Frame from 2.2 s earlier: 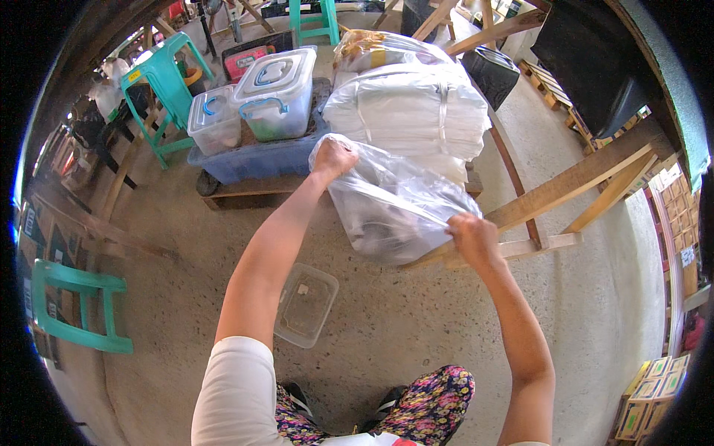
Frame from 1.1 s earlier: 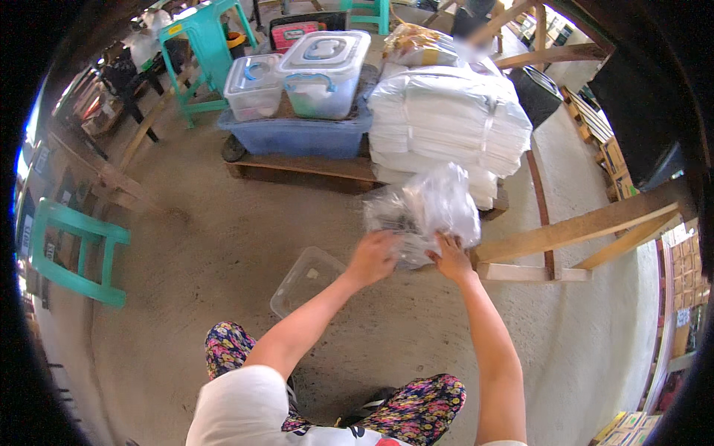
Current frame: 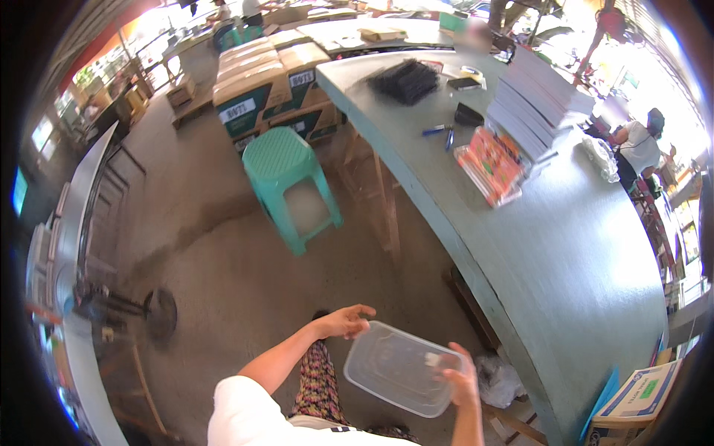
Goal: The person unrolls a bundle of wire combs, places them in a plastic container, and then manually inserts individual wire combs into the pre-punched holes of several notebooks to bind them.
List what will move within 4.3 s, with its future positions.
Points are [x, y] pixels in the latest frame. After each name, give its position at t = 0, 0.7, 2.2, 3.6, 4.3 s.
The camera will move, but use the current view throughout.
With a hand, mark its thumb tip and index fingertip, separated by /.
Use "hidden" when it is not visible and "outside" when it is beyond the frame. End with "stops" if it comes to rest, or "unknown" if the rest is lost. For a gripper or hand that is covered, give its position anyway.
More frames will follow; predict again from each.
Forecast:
clear plastic container: [404, 369] [552, 276] [501, 295] [475, 103] [475, 103]
green plastic stool: [288, 181] [279, 182] [359, 217] hidden hidden
black rounded pouch: [469, 115] [469, 115] [473, 117] [433, 116] hidden
blue-handled pliers: [443, 134] [443, 134] [442, 141] [461, 131] [461, 131]
left hand: [366, 325]/[371, 318] [279, 191]/[295, 197] [466, 127]/[468, 114] [425, 138]/[433, 127] [511, 74]/[521, 62]
right hand: [445, 374]/[452, 346] [563, 330]/[560, 322] [541, 332]/[538, 330] [246, 77]/[248, 74] [503, 175]/[526, 181]

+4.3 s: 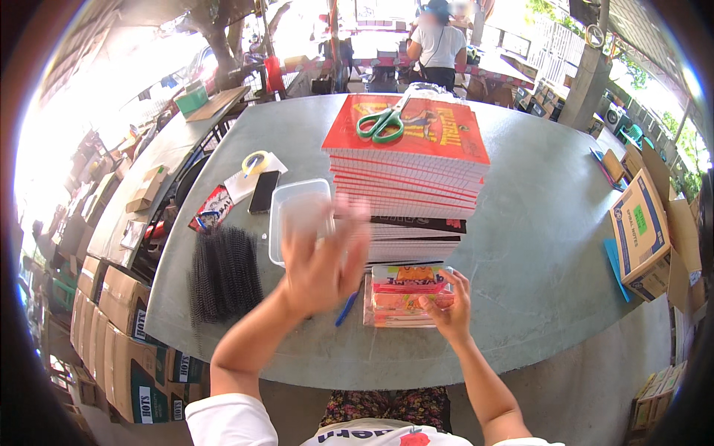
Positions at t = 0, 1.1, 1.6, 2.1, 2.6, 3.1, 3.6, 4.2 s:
green-handled scissors: [384, 120] [386, 389] [392, 363] [245, 270] [233, 191] [228, 207] stops
left hand: [361, 235]/[363, 210] [386, 388]/[380, 371] [391, 383]/[388, 356] [238, 280]/[226, 271] [223, 186]/[221, 184] [242, 242]/[242, 230] [309, 338]/[308, 329] [226, 310]/[222, 302]
right hand: [420, 299]/[441, 274] [376, 348]/[371, 335] [400, 330]/[393, 326] [402, 339]/[398, 337] [403, 340]/[400, 338] [399, 340]/[397, 338] [387, 341]/[385, 338] [381, 345]/[379, 337]

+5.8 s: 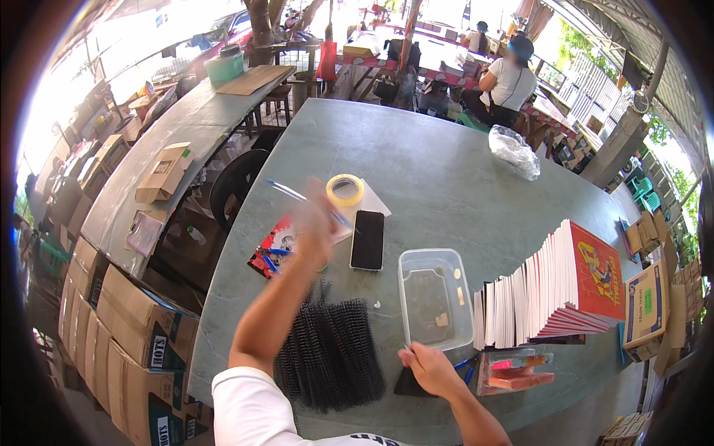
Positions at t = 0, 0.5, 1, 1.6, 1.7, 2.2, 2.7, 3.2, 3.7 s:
blue ballpoint pen: [305, 200] [291, 195] [292, 199] [284, 199] [288, 199] [283, 196] [409, 319] [297, 184] [292, 201]
left hand: [324, 198]/[334, 218] [304, 196]/[301, 198] [303, 200]/[299, 202] [299, 199]/[296, 197] [300, 198]/[298, 197] [300, 194]/[296, 191] [423, 354]/[420, 345] [314, 189]/[310, 188] [303, 200]/[300, 201]
right hand: [404, 353]/[406, 356] [440, 375]/[437, 384] [437, 375]/[434, 384] [462, 369]/[447, 380] [459, 371]/[447, 382] [452, 372]/[445, 372] [445, 370]/[431, 362] [448, 373]/[438, 366] unknown

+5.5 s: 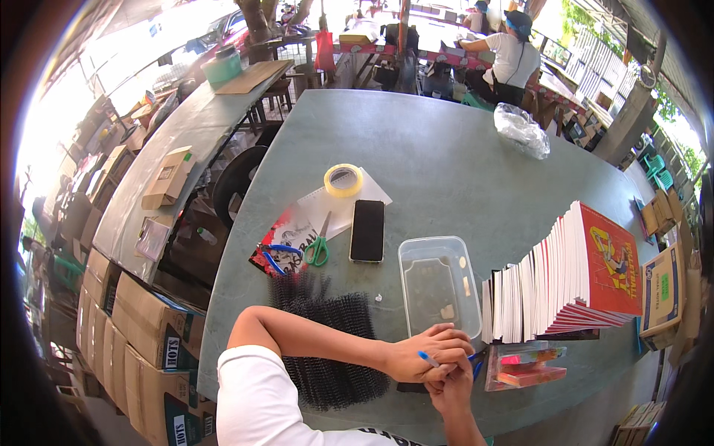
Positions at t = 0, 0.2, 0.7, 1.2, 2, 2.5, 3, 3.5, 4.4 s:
blue ballpoint pen: [435, 363] [459, 321] [342, 187] [316, 192] hidden hidden hidden hidden hidden
yellowish tape roll: [344, 181] [344, 181] [342, 180] [308, 186] [317, 200] stops
red punched notebooks: [609, 259] [609, 259] [609, 259] [609, 259] [609, 259] [617, 263] [617, 263] [613, 278] [601, 353]
left hand: [449, 382]/[463, 373] [447, 322]/[459, 313] [330, 192]/[331, 190] [309, 203]/[308, 198] [370, 257]/[371, 243] [475, 416]/[477, 408] [500, 442]/[498, 435] [546, 316]/[562, 300] [555, 415]/[561, 369]
right hand: [435, 370]/[432, 350] [443, 346]/[425, 331] [449, 369]/[441, 362] [462, 372]/[455, 366] [612, 335]/[624, 318] [568, 294]/[575, 269] [591, 287]/[581, 281] [587, 298]/[586, 288] [624, 390]/[634, 362]

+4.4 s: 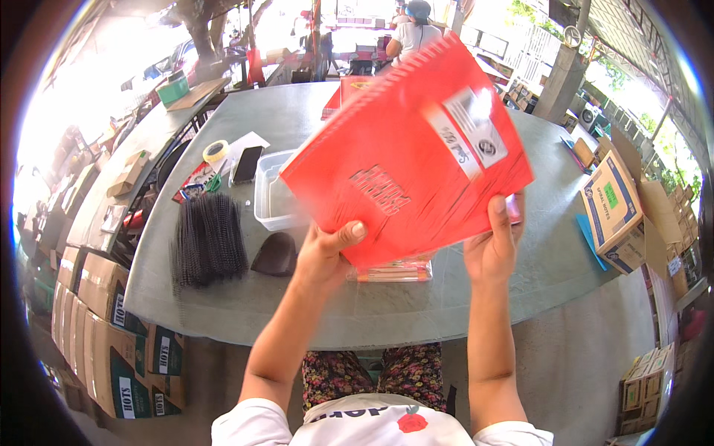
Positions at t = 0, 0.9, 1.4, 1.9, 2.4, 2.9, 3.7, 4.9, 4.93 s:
red punched notebooks: [411, 156] [399, 238] [402, 231] [401, 234] [402, 236] [398, 236] [399, 234] hidden hidden
left hand: [353, 222]/[359, 182] [358, 251]/[351, 227] [234, 239]/[219, 240] [167, 301]/[164, 308] [166, 289]/[161, 289] [155, 285]/[161, 290] [182, 286]/[173, 295] outside outside
right hand: [494, 195]/[496, 164] [437, 259]/[438, 239] [404, 241]/[408, 209] [404, 227]/[405, 214] [381, 239]/[376, 225] [375, 240]/[371, 229] [371, 247]/[370, 231] [149, 415]/[148, 416] [145, 423]/[144, 425]

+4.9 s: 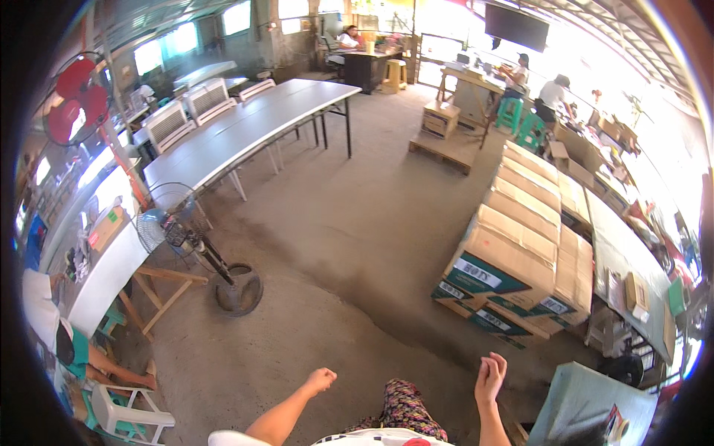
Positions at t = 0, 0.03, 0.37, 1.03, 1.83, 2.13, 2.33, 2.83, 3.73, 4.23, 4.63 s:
left hand: [332, 375]/[331, 378] [326, 368]/[326, 371] [255, 331]/[256, 336] [139, 216]/[140, 217] [143, 187]/[142, 188] [139, 179]/[133, 179] [207, 206]/[207, 199] [353, 435]/[364, 432] outside unknown
right hand: [484, 365]/[483, 362] [477, 352]/[475, 349] [373, 266]/[370, 270] [261, 237]/[262, 243] [211, 262]/[217, 263] [213, 294]/[219, 298] [220, 359]/[226, 363] outside unknown

